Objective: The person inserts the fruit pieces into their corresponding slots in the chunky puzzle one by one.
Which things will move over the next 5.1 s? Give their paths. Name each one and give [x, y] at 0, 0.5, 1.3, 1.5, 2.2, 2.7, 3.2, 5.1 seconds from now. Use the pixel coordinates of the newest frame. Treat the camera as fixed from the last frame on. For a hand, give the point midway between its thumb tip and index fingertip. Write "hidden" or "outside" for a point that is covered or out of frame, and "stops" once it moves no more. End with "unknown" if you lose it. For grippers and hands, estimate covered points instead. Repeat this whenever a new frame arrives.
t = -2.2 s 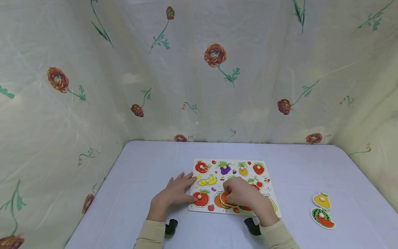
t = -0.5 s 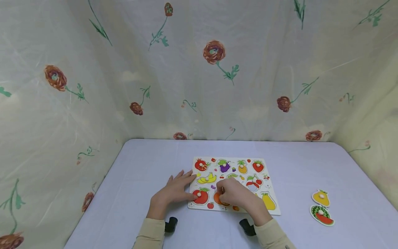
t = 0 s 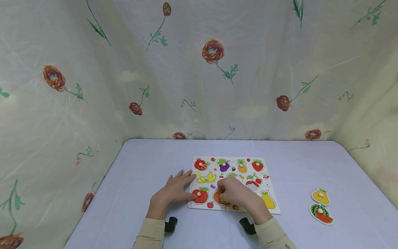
right hand: [226, 191] [225, 191] [244, 181] [248, 179] [271, 180] [279, 179] [288, 183] unknown

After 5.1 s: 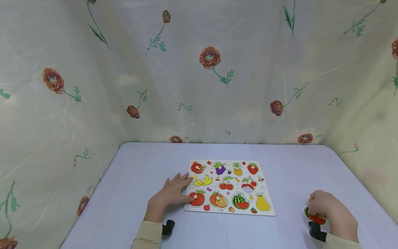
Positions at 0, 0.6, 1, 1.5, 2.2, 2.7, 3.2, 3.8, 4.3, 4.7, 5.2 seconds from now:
watermelon puzzle piece: hidden [311, 214] [302, 210] [287, 208] [274, 205] [269, 203] [263, 203] [252, 203] [245, 202] [241, 201] [240, 202]

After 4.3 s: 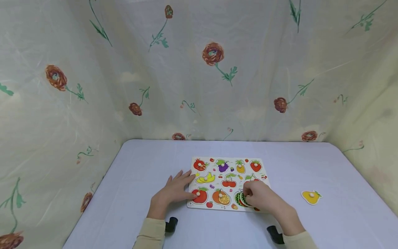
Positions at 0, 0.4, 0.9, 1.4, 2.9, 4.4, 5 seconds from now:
right hand: [251, 193] [247, 192] [245, 193] [244, 193] [272, 181] [309, 184] [310, 189]

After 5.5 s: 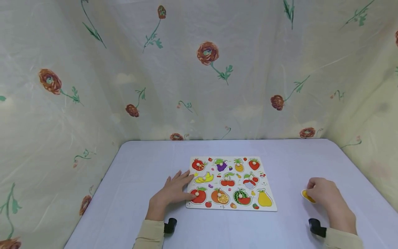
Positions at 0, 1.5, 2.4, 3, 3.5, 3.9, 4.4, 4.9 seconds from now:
yellow pear puzzle piece: [310, 196] [287, 192] [275, 196] [269, 197] [266, 198] [265, 198] [265, 198] hidden
right hand: [309, 187] [287, 186] [275, 190] [270, 191] [267, 192] [265, 191] [264, 192] unknown

